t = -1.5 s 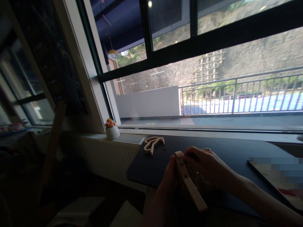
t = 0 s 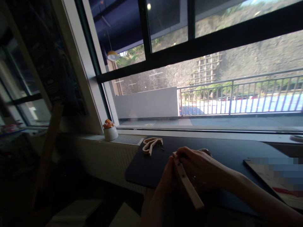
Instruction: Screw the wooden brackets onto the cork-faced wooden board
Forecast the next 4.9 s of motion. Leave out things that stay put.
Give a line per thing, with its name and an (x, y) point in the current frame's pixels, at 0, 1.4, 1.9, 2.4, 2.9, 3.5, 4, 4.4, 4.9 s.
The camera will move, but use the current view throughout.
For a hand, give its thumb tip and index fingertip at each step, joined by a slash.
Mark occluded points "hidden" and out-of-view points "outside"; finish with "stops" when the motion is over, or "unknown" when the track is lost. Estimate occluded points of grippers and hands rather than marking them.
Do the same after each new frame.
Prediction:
small black screwdriver: hidden hidden (182, 155) (180, 157) (184, 155) (183, 157) (182, 157) (187, 152) (185, 155)

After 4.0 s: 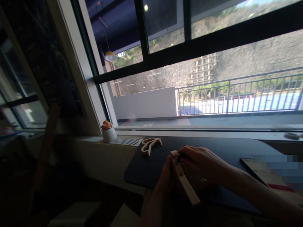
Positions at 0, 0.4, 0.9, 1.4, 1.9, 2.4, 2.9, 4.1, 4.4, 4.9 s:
small black screwdriver: (179, 157) (184, 152) (183, 154) (183, 155) (182, 157) (186, 152) (182, 156) hidden hidden hidden
right hand: (182, 159)/(180, 158) (183, 151)/(183, 152) (183, 150)/(187, 152) (182, 154)/(183, 156) (181, 154)/(180, 157) (181, 150)/(187, 152) (184, 155)/(181, 156) (187, 162)/(179, 162) (186, 162)/(176, 160) (184, 156)/(184, 159)

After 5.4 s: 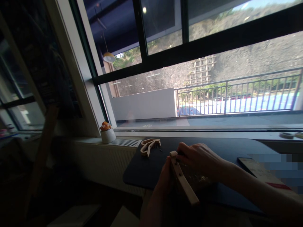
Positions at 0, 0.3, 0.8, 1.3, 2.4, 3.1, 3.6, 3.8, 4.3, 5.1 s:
right hand: (179, 156)/(182, 156) (179, 152)/(180, 155) (181, 150)/(184, 152) (181, 155)/(185, 157) (182, 156)/(181, 160) (183, 160)/(182, 162) (181, 157)/(183, 162) (183, 160)/(182, 163) stops

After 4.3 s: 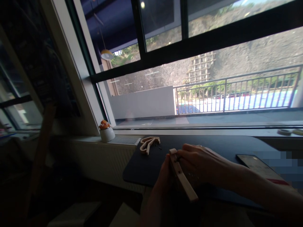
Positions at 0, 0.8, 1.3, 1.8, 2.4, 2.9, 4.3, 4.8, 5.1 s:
cork-faced wooden board: (192, 175) (192, 174) (192, 175) (187, 162) (189, 161) (188, 160) (189, 160) (191, 163) (186, 166)
wooden hook bracket: (181, 176) (180, 176) (181, 176) (179, 174) (181, 175) (182, 176) (183, 176) (178, 167) (176, 168)
small black screwdriver: (178, 156) (178, 156) hidden hidden hidden hidden hidden (190, 146) (188, 154)
left hand: (168, 155)/(176, 156) (168, 154)/(177, 155) (168, 155)/(176, 156) (166, 148)/(175, 150) (168, 150)/(175, 152) (168, 151)/(175, 150) (168, 152)/(174, 152) (168, 150)/(171, 154) (168, 168)/(167, 158)
right hand: (182, 159)/(181, 162) (182, 158)/(180, 159) (184, 157)/(181, 158) (188, 160)/(186, 161) (192, 168)/(186, 169) (193, 166)/(191, 167) (195, 173)/(189, 172) (190, 141)/(190, 143) (190, 156)/(186, 156)

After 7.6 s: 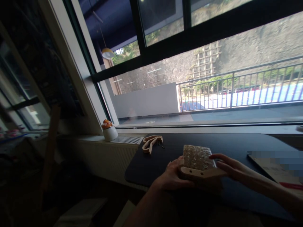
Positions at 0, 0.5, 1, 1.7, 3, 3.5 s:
wooden hook bracket: (200, 173) (207, 172) stops
small black screwdriver: (213, 160) (212, 151) (214, 147) (212, 156) (214, 156) (212, 145)
small black screw: (163, 147) hidden hidden hidden hidden (203, 169)
left hand: (191, 185)/(183, 157) (169, 147)/(168, 144) (173, 148)/(171, 143) (202, 164)/(207, 165) (202, 172)/(205, 171) (201, 172)/(203, 166)
right hand: (216, 161)/(210, 158) (206, 152)/(205, 149) (208, 148)/(205, 144) (207, 159)/(204, 158) (210, 158)/(205, 153) (205, 144)/(204, 144)

